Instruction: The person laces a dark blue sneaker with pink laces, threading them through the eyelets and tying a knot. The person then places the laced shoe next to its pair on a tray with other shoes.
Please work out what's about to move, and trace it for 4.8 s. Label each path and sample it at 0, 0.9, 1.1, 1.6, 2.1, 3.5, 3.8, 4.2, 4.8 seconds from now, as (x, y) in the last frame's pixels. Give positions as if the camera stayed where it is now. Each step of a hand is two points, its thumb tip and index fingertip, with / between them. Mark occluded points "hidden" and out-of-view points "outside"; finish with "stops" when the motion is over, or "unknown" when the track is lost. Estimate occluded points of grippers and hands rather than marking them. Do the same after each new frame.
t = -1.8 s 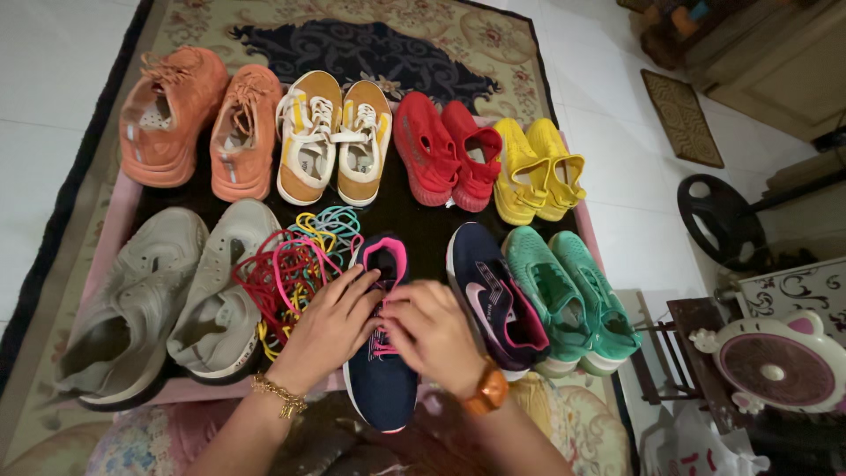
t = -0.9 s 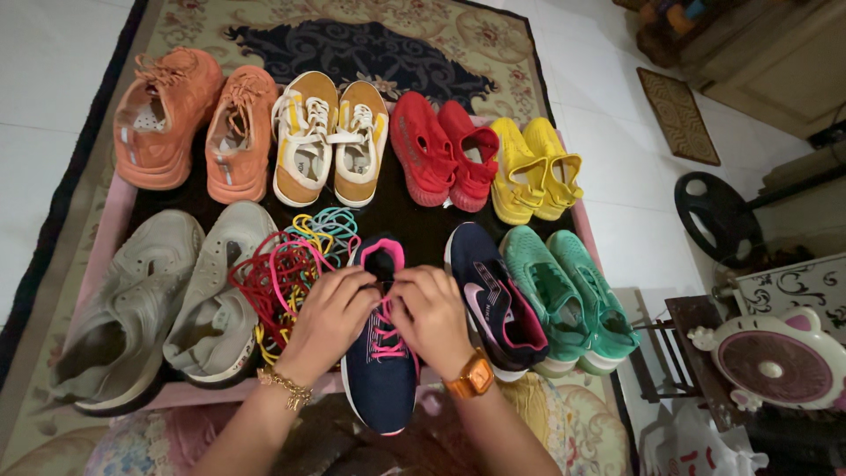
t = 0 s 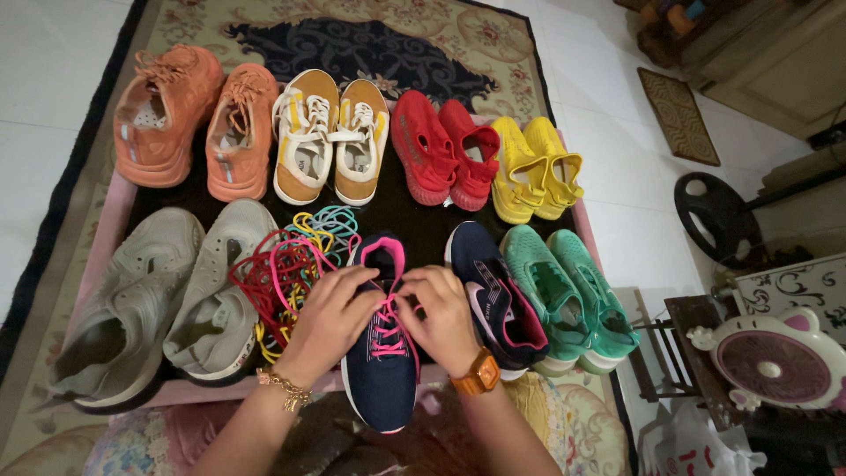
left hand: (378, 307)/(377, 294) (374, 318)/(364, 308) (373, 317)/(361, 310) (375, 322)/(360, 315) (372, 321)/(355, 316) (220, 252)/(210, 257) (221, 249)/(192, 223) (276, 268)/(270, 239) (366, 305)/(370, 287)
right hand: (400, 301)/(406, 293) (409, 294)/(407, 281) (408, 294)/(408, 281) (404, 302)/(403, 296) (419, 289)/(424, 286) (524, 271)/(527, 259) (543, 269)/(551, 258) (457, 290)/(460, 275) (409, 301)/(392, 281)

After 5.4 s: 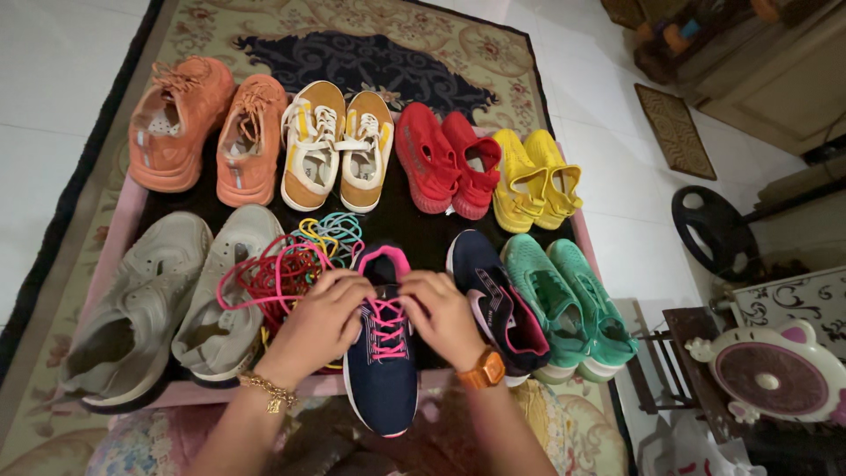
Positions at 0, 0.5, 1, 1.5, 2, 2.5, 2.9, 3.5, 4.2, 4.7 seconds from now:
left hand: (358, 315)/(370, 295) (366, 333)/(372, 293) stops
right hand: (401, 301)/(405, 293) (385, 307)/(383, 287) (406, 298)/(405, 297) (390, 318)/(383, 295) (430, 288)/(425, 287) (385, 310)/(387, 290) (400, 305)/(400, 299) (445, 295)/(438, 279) (438, 296)/(441, 292) (461, 311)/(460, 311)

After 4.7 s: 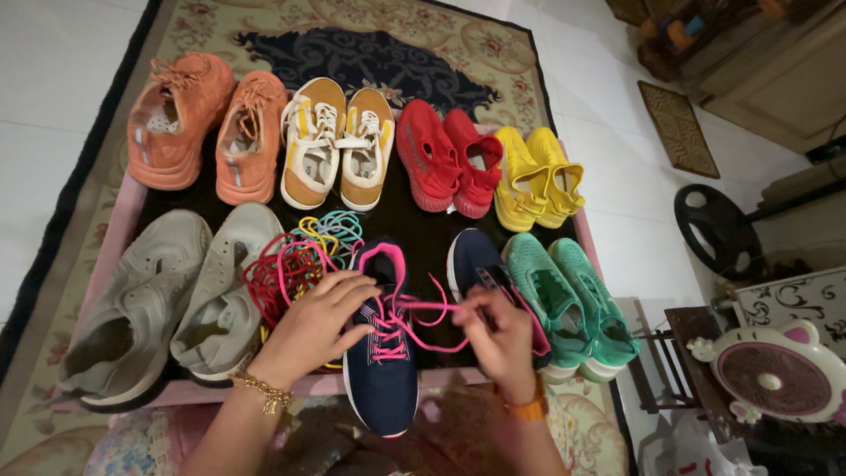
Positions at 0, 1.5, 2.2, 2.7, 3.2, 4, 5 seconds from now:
left hand: (371, 331)/(378, 289) (362, 311)/(382, 284) (376, 323)/(381, 298) (377, 306)/(374, 297) (374, 323)/(375, 322) (380, 331)/(382, 314) (346, 358)/(345, 358)
right hand: (463, 310)/(462, 310) (420, 303)/(400, 288) (420, 305)/(400, 290) (422, 300)/(414, 268) (399, 320)/(403, 301) (355, 400)/(340, 385) (386, 326)/(391, 302)

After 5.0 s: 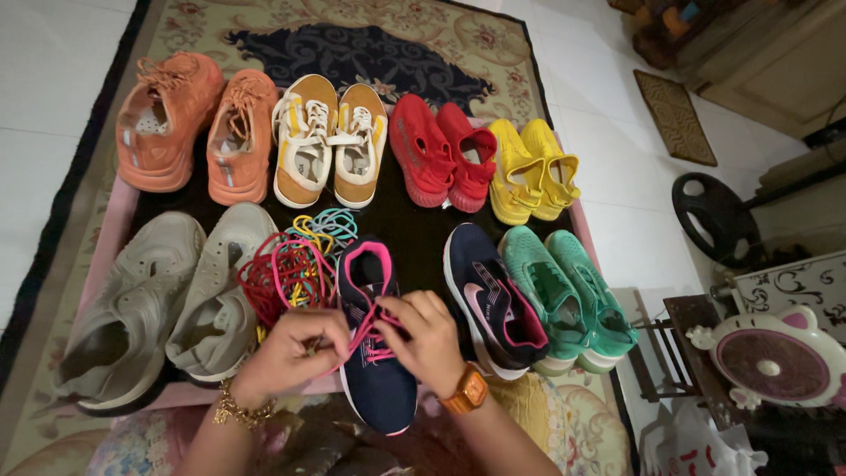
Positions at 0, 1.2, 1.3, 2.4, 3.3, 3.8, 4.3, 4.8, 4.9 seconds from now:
left hand: (340, 356)/(338, 356) (350, 316)/(355, 303) (353, 314)/(355, 303) (359, 331)/(361, 301) (362, 327)/(368, 294) (353, 342)/(371, 319) (361, 345)/(372, 326) stops
right hand: (378, 323)/(382, 300) (372, 333)/(367, 323) (390, 316)/(385, 312) (402, 346)/(416, 328) (442, 275)/(437, 267) (437, 303)/(432, 299) (382, 346)/(387, 328) (378, 353)/(377, 343) (384, 355)/(382, 343)

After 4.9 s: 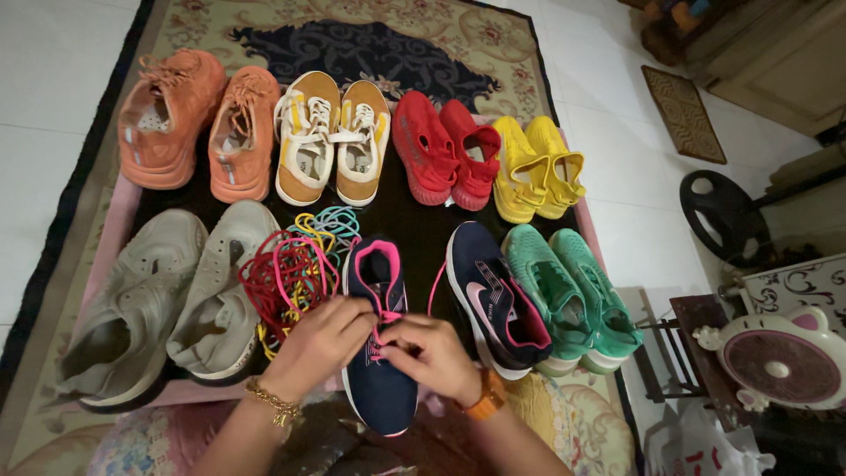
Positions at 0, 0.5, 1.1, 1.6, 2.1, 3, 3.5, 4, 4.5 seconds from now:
left hand: (363, 337)/(372, 320) (386, 370)/(396, 356) (364, 329)/(367, 314) (377, 360)/(373, 349) (375, 340)/(374, 323) (309, 300)/(319, 277) (372, 328)/(374, 306) (383, 336)/(382, 307) (383, 338)/(380, 314)
right hand: (387, 353)/(385, 341) (389, 340)/(383, 345) (378, 400)/(375, 391) (390, 343)/(396, 329) (395, 365)/(405, 358) (409, 357)/(400, 350) (425, 319)/(424, 314) (459, 294)/(471, 252) (448, 281)/(446, 270)

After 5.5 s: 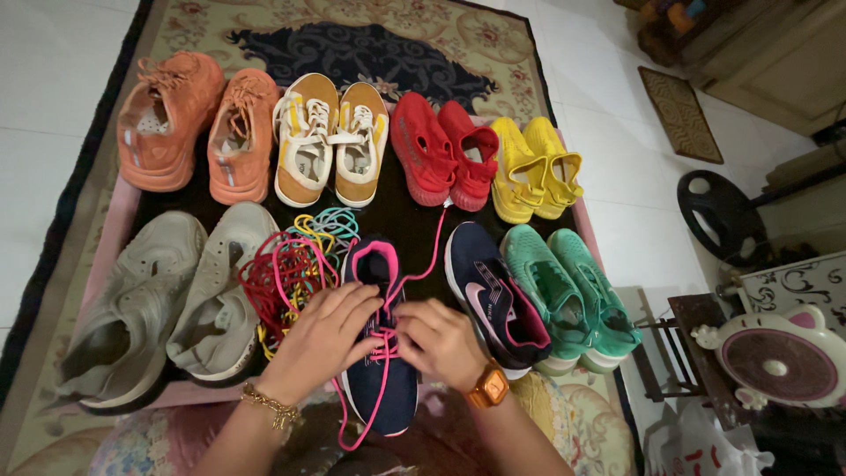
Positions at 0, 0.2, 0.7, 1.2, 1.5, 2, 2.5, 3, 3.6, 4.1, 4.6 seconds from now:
pink shoelace: (386, 340) (387, 341) (390, 341) (391, 339) (391, 339) (391, 341) (395, 350) (391, 341) (406, 352) (402, 368) (401, 350)
left hand: (379, 345)/(376, 298) (379, 345)/(377, 299) (381, 345)/(377, 299) (380, 344)/(377, 300) (380, 344)/(378, 300) (378, 344)/(379, 306) (384, 351)/(393, 324) (384, 365)/(395, 346) (393, 360)/(400, 337) (388, 363)/(401, 339) (387, 372)/(400, 354)
right hand: (401, 337)/(406, 329) (401, 333)/(406, 328) (412, 350)/(413, 343) (399, 318)/(408, 315) (407, 314)/(413, 314) (415, 339)/(422, 338) (415, 391)/(405, 380) (419, 332)/(418, 319) (425, 365)/(426, 357) (424, 425)/(423, 421) (420, 339)/(414, 328)

